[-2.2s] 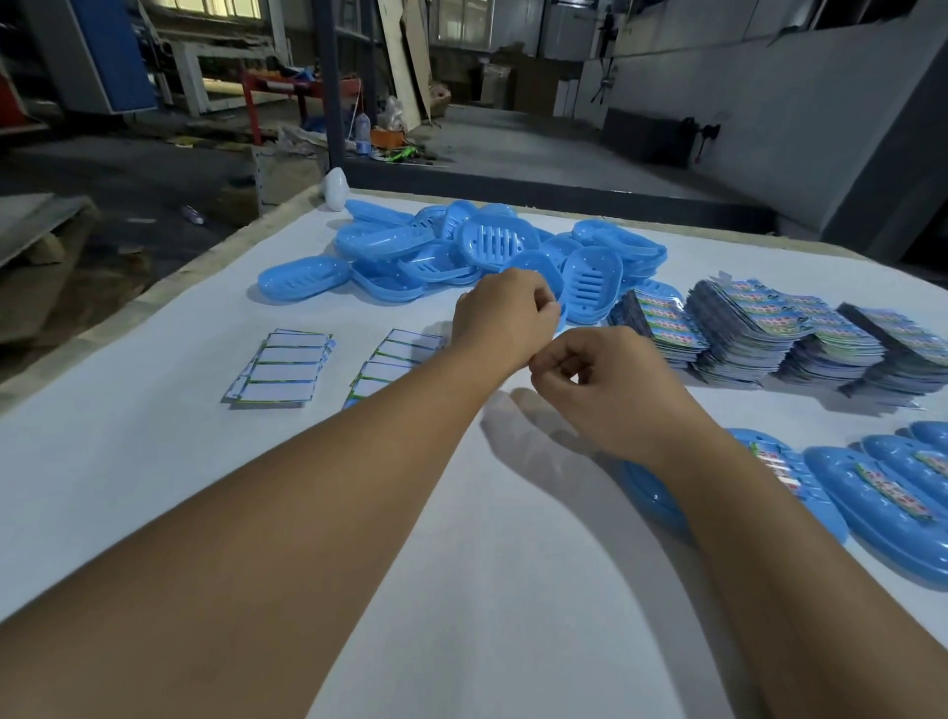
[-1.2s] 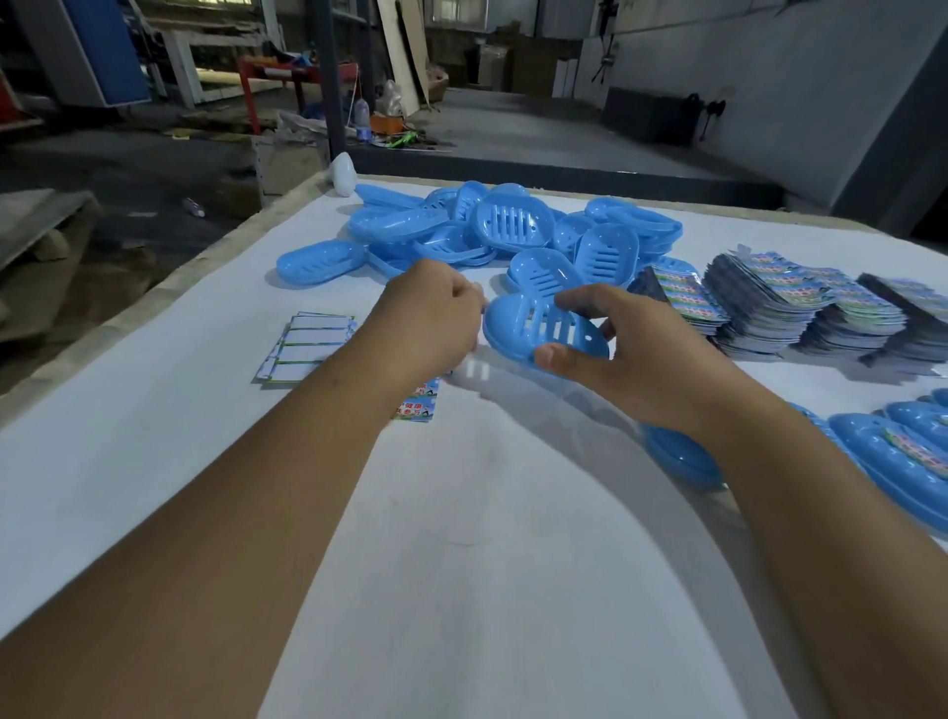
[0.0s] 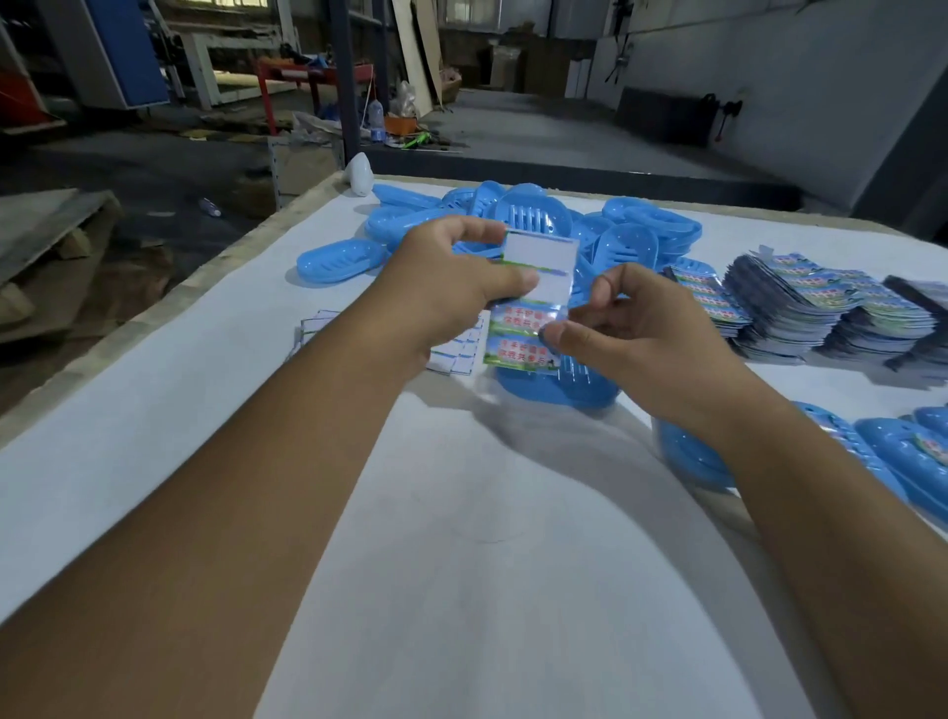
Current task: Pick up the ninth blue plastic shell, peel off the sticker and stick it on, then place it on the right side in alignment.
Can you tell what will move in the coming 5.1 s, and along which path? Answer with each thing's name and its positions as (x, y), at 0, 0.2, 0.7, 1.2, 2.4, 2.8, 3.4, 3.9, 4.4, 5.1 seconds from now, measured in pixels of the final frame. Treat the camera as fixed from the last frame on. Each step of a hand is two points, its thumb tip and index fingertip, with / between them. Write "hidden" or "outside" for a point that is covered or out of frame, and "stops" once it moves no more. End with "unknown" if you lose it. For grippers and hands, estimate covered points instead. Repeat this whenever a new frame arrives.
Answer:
partly used sticker sheet: (529, 302) (570, 283) (566, 296) (571, 297) (476, 321) (450, 350) hidden hidden hidden (414, 337)
small colorful sticker: (523, 319) (565, 297) (560, 311) (564, 312) (578, 317) (570, 321) (575, 324) (567, 312) (569, 325) (559, 358)
small colorful sticker: (520, 353) (556, 331) (557, 344) (556, 348) (466, 355) (434, 374) hidden hidden hidden hidden
left hand: (537, 275)/(510, 236) (533, 284)/(515, 253) (537, 302)/(521, 254) (560, 308)/(556, 258) (451, 297)/(432, 271) (437, 314)/(424, 308) (574, 315)/(555, 341) (549, 299)/(533, 320) (553, 315)/(516, 339) (540, 337)/(513, 358)
right hand: (550, 330)/(589, 315) (579, 315)/(622, 309) (577, 322)/(623, 322) (570, 302)/(571, 327) (604, 310)/(595, 338) (593, 317)/(591, 343) (582, 317)/(584, 344) (601, 296)/(601, 328) (594, 316)/(603, 347) (573, 341)/(600, 362)

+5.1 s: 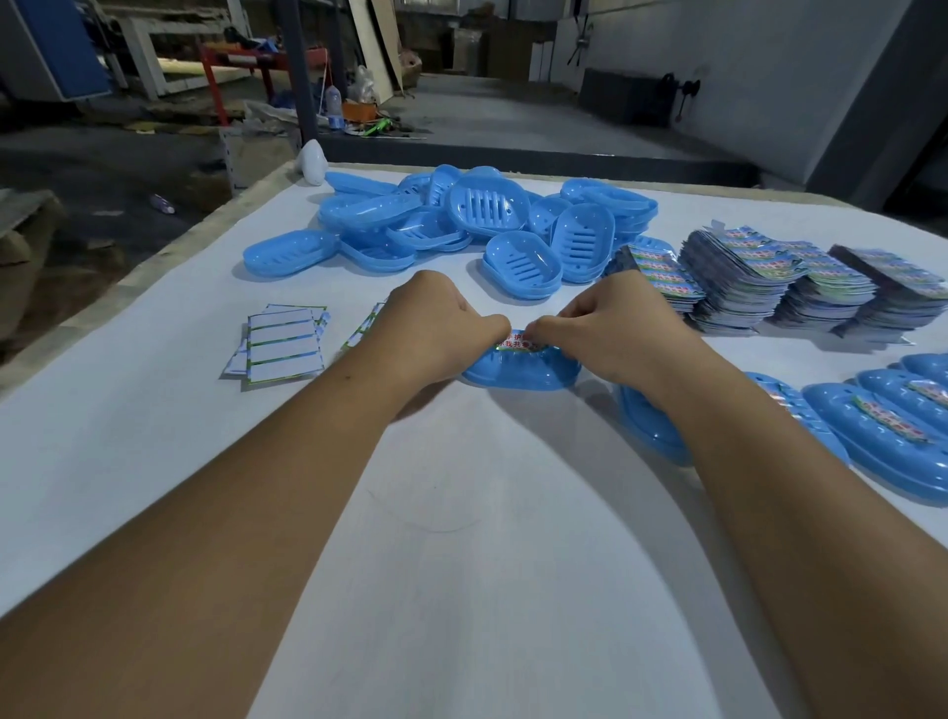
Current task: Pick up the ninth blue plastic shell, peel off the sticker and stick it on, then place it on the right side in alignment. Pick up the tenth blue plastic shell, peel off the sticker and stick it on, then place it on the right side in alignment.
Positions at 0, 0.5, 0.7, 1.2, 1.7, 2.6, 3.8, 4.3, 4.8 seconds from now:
blue slotted plastic shell: (520, 365) (520, 365) (520, 365) (520, 365) (515, 360) (605, 436) (659, 436) stops
blue slotted plastic shell: (521, 261) (521, 261) (521, 261) (521, 261) (521, 261) (521, 261) (521, 261) (535, 248) (532, 240)
small colorful sticker: (517, 341) (519, 343) (520, 344) (520, 344) (506, 345) hidden hidden hidden (672, 409)
left hand: (497, 321)/(471, 344) (498, 327)/(473, 345) (502, 328)/(476, 346) (509, 322)/(474, 306) (482, 268)/(457, 283) (486, 289)/(461, 305) (472, 300)/(464, 311) (550, 268)/(540, 279) (528, 235)/(533, 250)
right hand: (530, 323)/(559, 343) (530, 331)/(565, 347) (528, 333)/(568, 348) (521, 333)/(563, 352) (517, 331)/(514, 293) (538, 402)/(575, 372) (541, 338)/(547, 341) (549, 331)/(548, 339) (566, 312)/(566, 323)

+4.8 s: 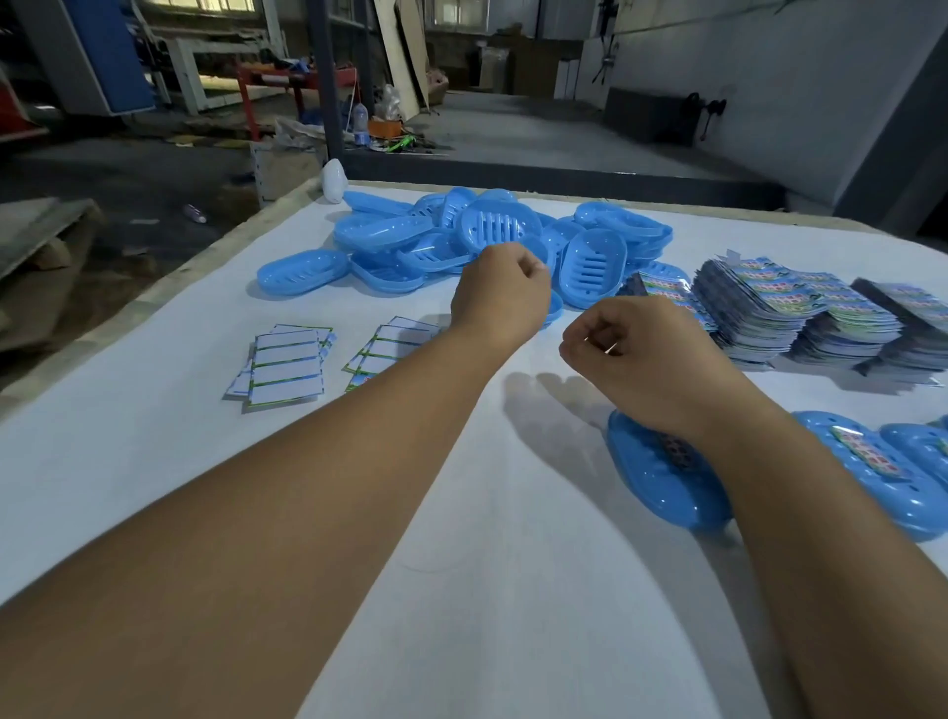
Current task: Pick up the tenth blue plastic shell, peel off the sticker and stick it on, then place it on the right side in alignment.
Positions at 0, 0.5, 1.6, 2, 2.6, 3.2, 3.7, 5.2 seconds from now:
blue slotted plastic shell: (539, 267) (516, 311) (515, 382) (514, 388) stops
partly used sticker sheet: (391, 353) (391, 353) hidden hidden (403, 355) (408, 337) (446, 287) (544, 282)
small colorful sticker: hidden hidden hidden hidden hidden (397, 372) (434, 326) (535, 327)
left hand: (535, 262)/(540, 277) (469, 295)/(493, 296) (505, 338)/(496, 336) (500, 358)/(487, 345) (416, 363)/(367, 329) (385, 322)/(384, 291) (440, 272)/(411, 251) (522, 311)/(493, 297)
right hand: (569, 343)/(570, 354) (537, 335)/(560, 276) (494, 415)/(506, 342) (489, 422)/(503, 352) (511, 347)/(526, 326) (520, 340)/(529, 323) (523, 323)/(536, 316) (536, 314)/(538, 340)

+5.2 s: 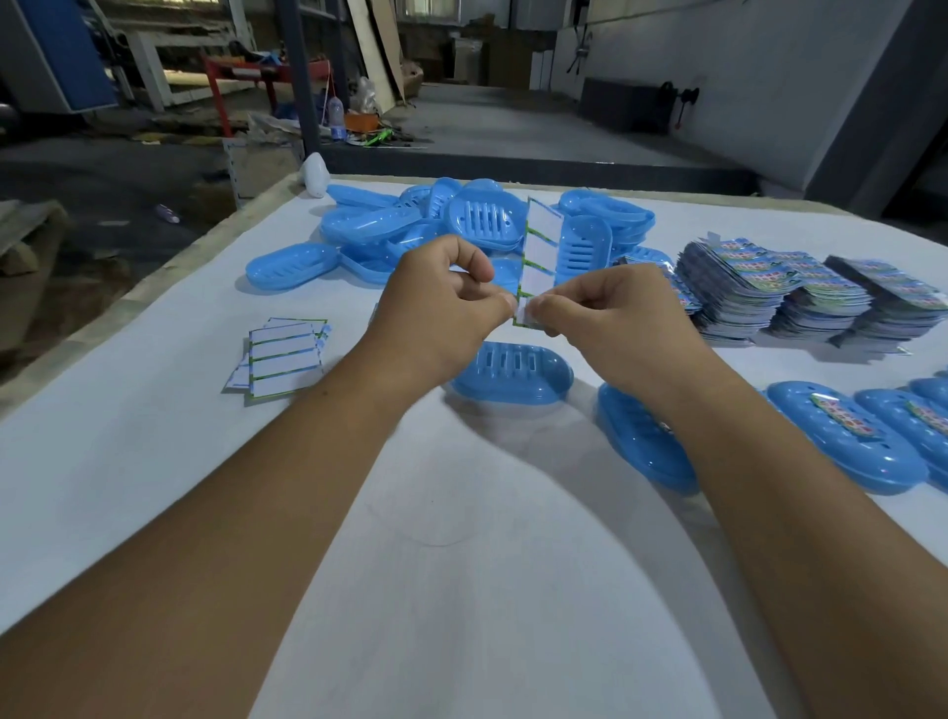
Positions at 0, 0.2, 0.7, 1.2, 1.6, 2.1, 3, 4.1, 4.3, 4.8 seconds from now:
partly used sticker sheet: (538, 264) (536, 264) (516, 271) (481, 278) (443, 300) (377, 315) stops
small colorful sticker: (529, 310) (526, 309) (526, 310) (536, 302) (551, 307) (543, 310) (524, 311) (512, 346) (511, 351) (512, 356)
left hand: (515, 294)/(487, 281) (497, 295)/(474, 278) (483, 299)/(457, 275) (455, 292)/(426, 271) (411, 306)/(391, 279) (421, 312)/(415, 317) (523, 301)/(523, 327) (500, 338)/(460, 354) (500, 341)/(460, 360) (501, 346)/(465, 366)
right hand: (529, 297)/(532, 322) (533, 296)/(537, 324) (543, 296)/(546, 323) (556, 290)/(561, 314) (566, 288)/(563, 313) (560, 295)/(567, 326) (528, 292)/(536, 329) (523, 339)/(570, 361) (521, 342)/(560, 360) (514, 345)/(564, 366)

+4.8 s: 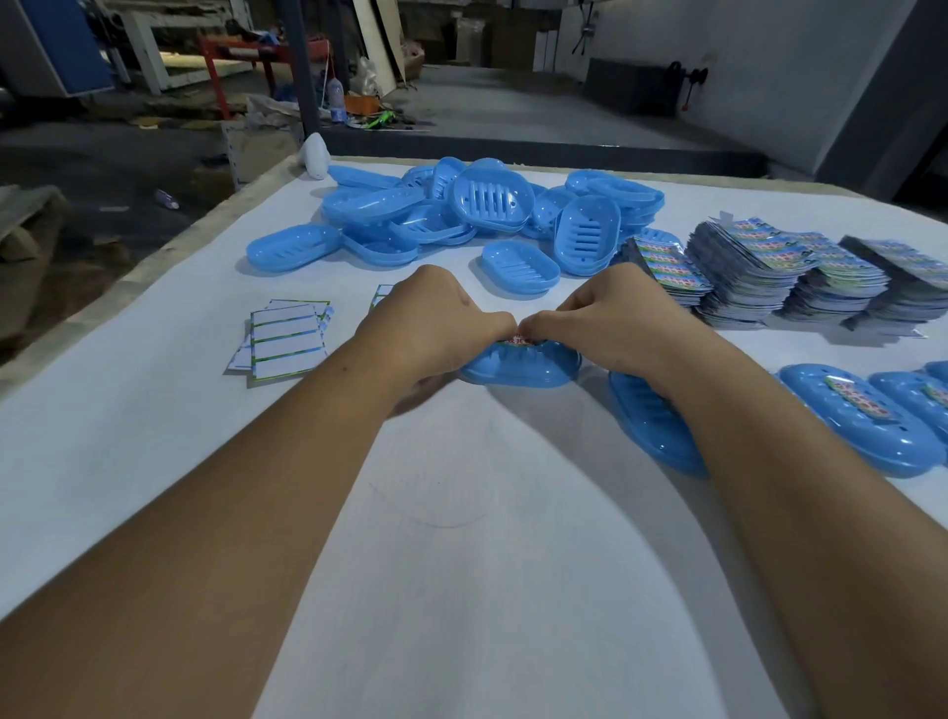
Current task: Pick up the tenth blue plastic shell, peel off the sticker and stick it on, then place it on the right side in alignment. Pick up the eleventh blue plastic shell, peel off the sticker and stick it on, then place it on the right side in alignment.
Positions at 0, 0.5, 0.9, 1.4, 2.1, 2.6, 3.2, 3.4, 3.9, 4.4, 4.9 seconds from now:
blue slotted plastic shell: (520, 362) (520, 362) (520, 362) (520, 362) (508, 356) (529, 379) (618, 451) (651, 442) (703, 433) (679, 420) (679, 420)
small colorful sticker: (518, 338) (518, 340) (520, 342) (518, 345) (517, 344) (536, 359) hidden hidden hidden (690, 398) (690, 398)
left hand: (507, 327)/(471, 348) (510, 326)/(474, 347) (509, 321)/(472, 325) (513, 324)/(470, 328) (488, 314)/(466, 308) (491, 298)/(467, 297) (484, 297)/(463, 303) (484, 296)/(464, 304) (488, 302)/(464, 311) (493, 313)/(472, 324) (516, 283)/(515, 255)
right hand: (521, 327)/(571, 348) (520, 326)/(566, 340) (521, 330)/(559, 349) (510, 329)/(562, 349) (495, 381)/(491, 304) (490, 364)/(500, 302) (521, 407)/(569, 362) (551, 404)/(589, 353) (598, 401)/(626, 342) (553, 341)/(569, 325) (556, 329)/(564, 325)

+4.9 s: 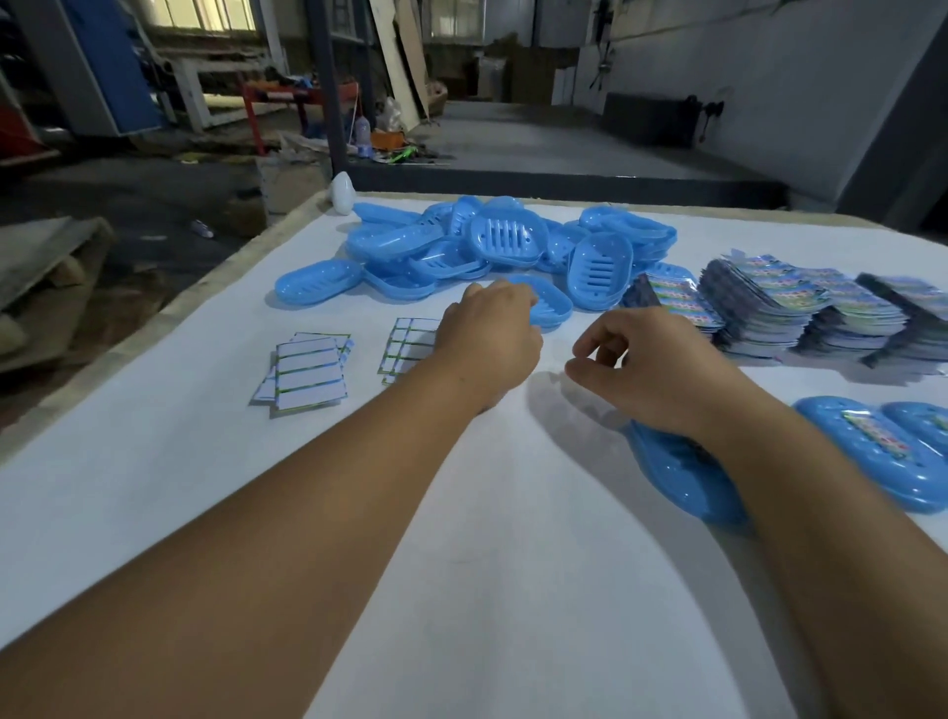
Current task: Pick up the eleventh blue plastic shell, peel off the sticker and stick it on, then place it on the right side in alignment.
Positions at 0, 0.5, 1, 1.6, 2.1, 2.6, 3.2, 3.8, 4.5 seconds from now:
blue slotted plastic shell: (536, 299) (536, 289) (537, 327) (536, 378) (535, 382) (538, 383) (525, 390) stops
full sheet of colorful stickers: hidden (681, 301) (681, 301) (681, 301) (670, 293) (653, 282) (512, 320) (559, 348) (563, 372)
left hand: (529, 318)/(529, 290) (540, 290)/(531, 295) (482, 300)/(493, 324) (539, 369)/(535, 353) (540, 371)/(534, 352) (541, 354)/(534, 354) (523, 300)/(515, 321) (516, 294)/(518, 318) (542, 312)/(546, 325)
right hand: (568, 364)/(576, 361) (574, 348)/(579, 331) (535, 365)/(548, 304) (531, 388)/(541, 345) (695, 341)/(679, 357) (700, 272)/(684, 278) (539, 317)/(541, 318) (584, 301)/(598, 301) (552, 307)/(559, 339)

